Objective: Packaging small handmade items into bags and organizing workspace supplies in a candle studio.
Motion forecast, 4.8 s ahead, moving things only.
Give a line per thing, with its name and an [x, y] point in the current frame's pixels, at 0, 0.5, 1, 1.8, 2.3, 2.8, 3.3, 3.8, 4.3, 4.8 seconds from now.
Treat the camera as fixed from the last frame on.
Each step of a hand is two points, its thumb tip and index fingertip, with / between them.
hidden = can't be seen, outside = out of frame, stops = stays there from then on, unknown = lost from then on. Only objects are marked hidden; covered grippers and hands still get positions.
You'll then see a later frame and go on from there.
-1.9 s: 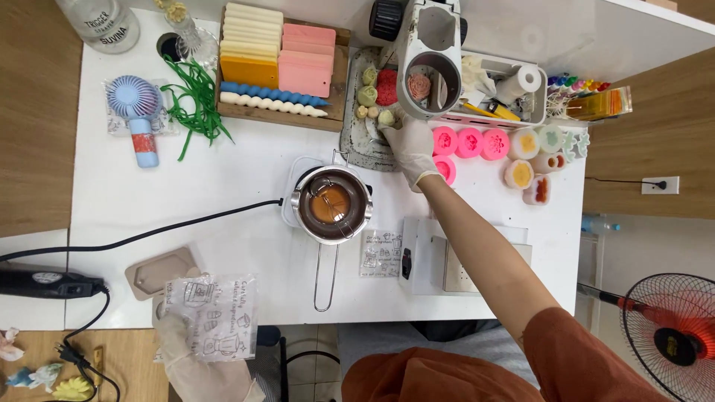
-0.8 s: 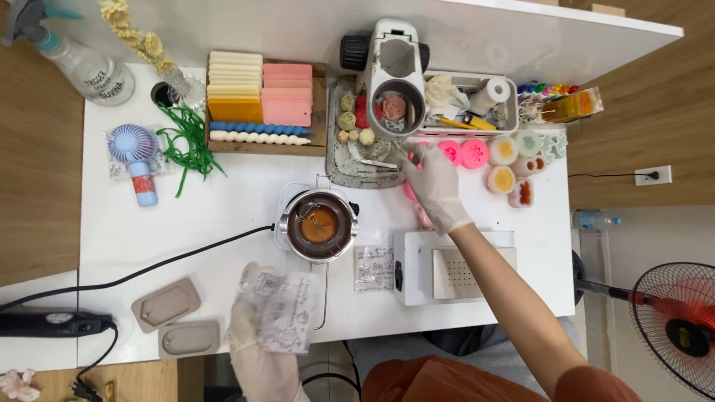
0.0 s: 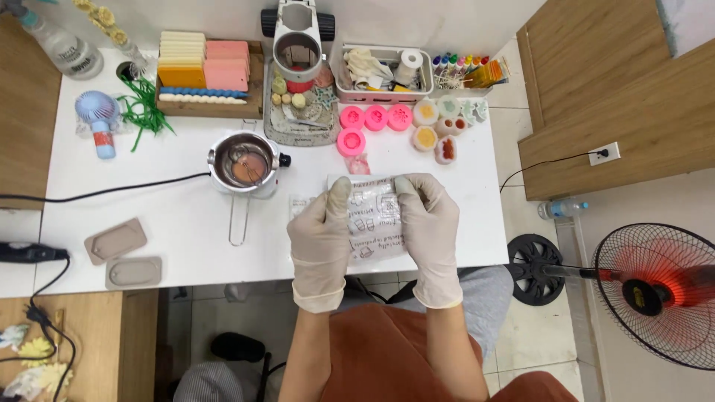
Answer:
printed clear plastic bag: [371, 218] [395, 204] [380, 268] [387, 288] [394, 302] [370, 254] [349, 243] [350, 244] [355, 248] [348, 250]
printed clear plastic bag: [302, 208] [302, 208] [302, 208] [302, 208] [302, 215] [328, 238] hidden hidden hidden hidden
left hand: [345, 185]/[349, 210] [357, 251]/[350, 218] [364, 249]/[368, 243] [322, 238]/[326, 248] [297, 215]/[279, 211] [328, 240]/[313, 201] [342, 239]/[331, 199] [346, 238]/[335, 201] [350, 241]/[346, 217] [341, 240]/[342, 239]
right hand: [399, 185]/[396, 186] [444, 192]/[429, 196] [404, 221]/[398, 205] [395, 251]/[393, 249] [402, 262]/[399, 262] [394, 214]/[392, 219] [374, 208]/[378, 204] [370, 212]/[377, 213] [376, 218]/[380, 226] [371, 223]/[371, 229]

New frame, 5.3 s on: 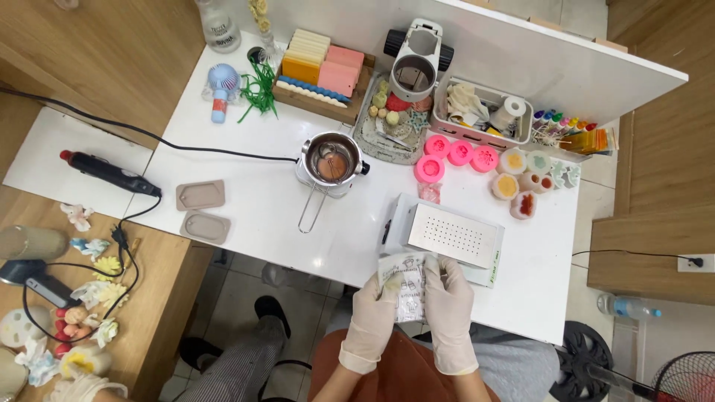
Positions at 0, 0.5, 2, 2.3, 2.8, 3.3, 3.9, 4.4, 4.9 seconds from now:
printed clear plastic bag: [404, 285] [411, 288] [362, 233] [374, 218] [369, 230] [367, 234] stops
printed clear plastic bag: [429, 193] [429, 193] [429, 193] [429, 193] [429, 193] [454, 203] [462, 202] outside hidden
pink wax flower: [429, 194] [429, 194] [429, 194] [429, 194] [429, 194] [454, 204] [460, 204] outside hidden
left hand: [401, 277]/[408, 272] [405, 286]/[407, 288] [354, 231]/[348, 232] [369, 213]/[362, 213] [368, 229]/[357, 225] [409, 194]/[412, 190] [412, 202]/[425, 200] [467, 198]/[472, 191] [429, 245]/[428, 200]
right hand: [428, 260]/[423, 266] [423, 263]/[419, 265] [464, 284]/[445, 282] [457, 288]/[442, 285] [454, 294]/[439, 291] [470, 322]/[459, 313] [495, 351]/[482, 343] [513, 277]/[506, 255] [472, 267]/[500, 221]

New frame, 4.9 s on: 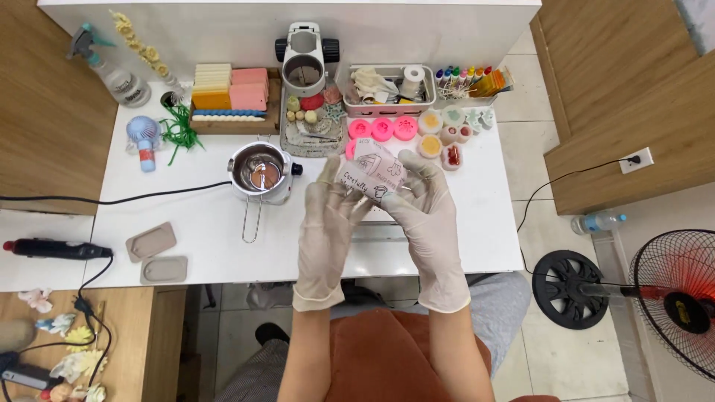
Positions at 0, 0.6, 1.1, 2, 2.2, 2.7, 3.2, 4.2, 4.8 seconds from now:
printed clear plastic bag: [372, 173] [364, 199] [383, 202] [357, 254] [364, 255] [335, 215] [336, 225] [377, 225] [329, 205]
pink wax flower: [380, 173] [367, 199] [390, 207] [357, 260] [365, 262] [332, 223] [332, 232] [373, 215] [314, 203]
left hand: [332, 188]/[332, 156] [369, 200]/[355, 161] [368, 202]/[351, 169] [360, 221]/[359, 226] [358, 218]/[355, 233] [363, 227]/[358, 203] [361, 245]/[353, 217] [351, 213]/[372, 212] [342, 216]/[281, 178]
right hand: [383, 202]/[400, 159] [384, 205]/[390, 183] [383, 209]/[392, 182] [366, 235]/[368, 201] [371, 228]/[370, 226] [366, 209]/[380, 184] [360, 229]/[360, 211] [374, 239]/[368, 223] [407, 217]/[408, 198]

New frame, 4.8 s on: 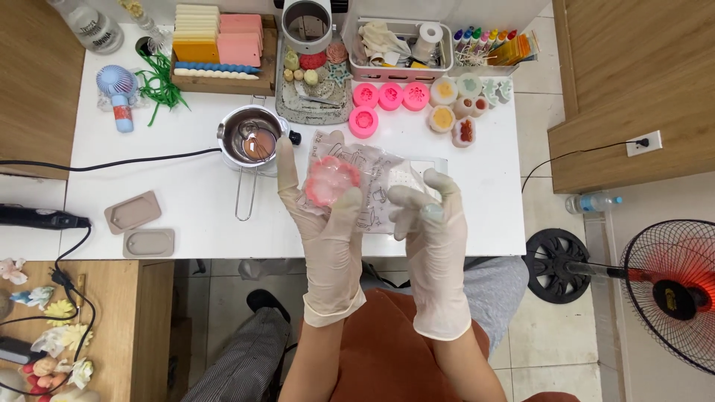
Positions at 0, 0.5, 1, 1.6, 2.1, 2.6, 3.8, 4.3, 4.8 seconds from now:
printed clear plastic bag: [349, 184] [355, 199] [347, 194] [363, 200] [233, 197] [133, 236] hidden hidden hidden
pink wax flower: [332, 182] [328, 193] [341, 202] [366, 206] [380, 196] [345, 83] [285, 76] [281, 87] [281, 87]
metal tweezers: [324, 103] [324, 103] [324, 103] [324, 103] [324, 103] [324, 103] hidden [323, 102] [337, 115]
left hand: [358, 195]/[287, 148] [321, 197]/[292, 142] [292, 208]/[306, 147] [301, 204]/[319, 148] [164, 213]/[172, 165] [64, 250]/[70, 214] unknown
right hand: [430, 199]/[429, 176] [393, 219]/[377, 205] [351, 243]/[356, 175] [366, 236]/[374, 179] [379, 214]/[379, 185] [357, 101]/[365, 92] [296, 98]/[309, 77] [319, 110]/[330, 94] [357, 119]/[359, 113]

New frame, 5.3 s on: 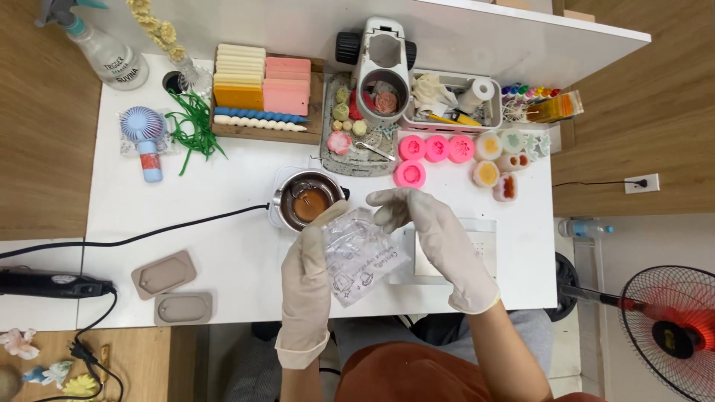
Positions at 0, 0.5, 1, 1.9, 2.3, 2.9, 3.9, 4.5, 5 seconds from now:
printed clear plastic bag: [357, 255] [396, 293] [408, 336] [482, 254] [381, 278] [418, 368] [421, 371] [415, 363] [452, 323]
left hand: [310, 232]/[343, 212] [377, 267]/[373, 269] [377, 326]/[367, 337] [412, 340]/[409, 298] [346, 305]/[345, 280] [414, 383]/[412, 367] [412, 368]/[399, 353] [404, 350]/[397, 344] [353, 276]/[351, 266]
right hand: [403, 195]/[377, 200] [430, 251]/[422, 259] [445, 291]/[432, 302] [537, 276]/[519, 263] [411, 292]/[400, 272] [427, 335]/[427, 320] [445, 314]/[448, 313] [437, 314]/[432, 319] [492, 298]/[482, 296]

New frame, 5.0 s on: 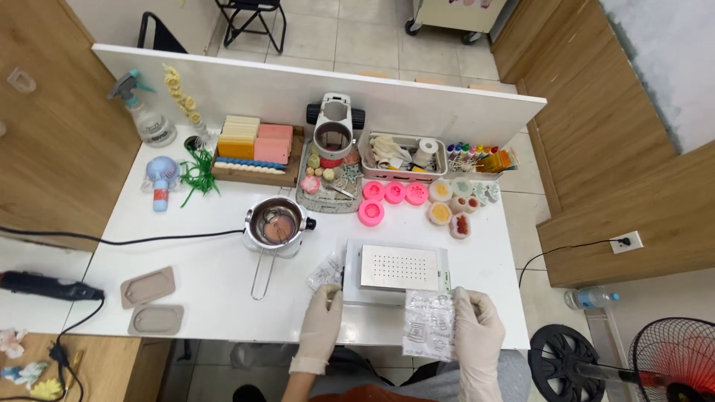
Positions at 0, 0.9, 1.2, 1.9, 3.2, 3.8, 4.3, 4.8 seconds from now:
printed clear plastic bag: [326, 274] [316, 302] [338, 334] hidden hidden hidden hidden hidden
printed clear plastic bag: [429, 325] [462, 305] [464, 307] [423, 319] [418, 299] [456, 265] [500, 259] [479, 253]
left hand: [340, 293]/[339, 288] [315, 303]/[303, 292] [335, 328]/[317, 305] [396, 309]/[392, 267] [408, 287]/[395, 244] [448, 240]/[445, 220] [499, 236]/[495, 224] [474, 233]/[468, 238]
right hand: [459, 295]/[452, 297] [508, 273]/[499, 272] [500, 271]/[490, 273] [448, 280]/[448, 284] [444, 267]/[445, 263] [478, 236]/[475, 235] [520, 234]/[514, 231] [497, 220]/[491, 218]

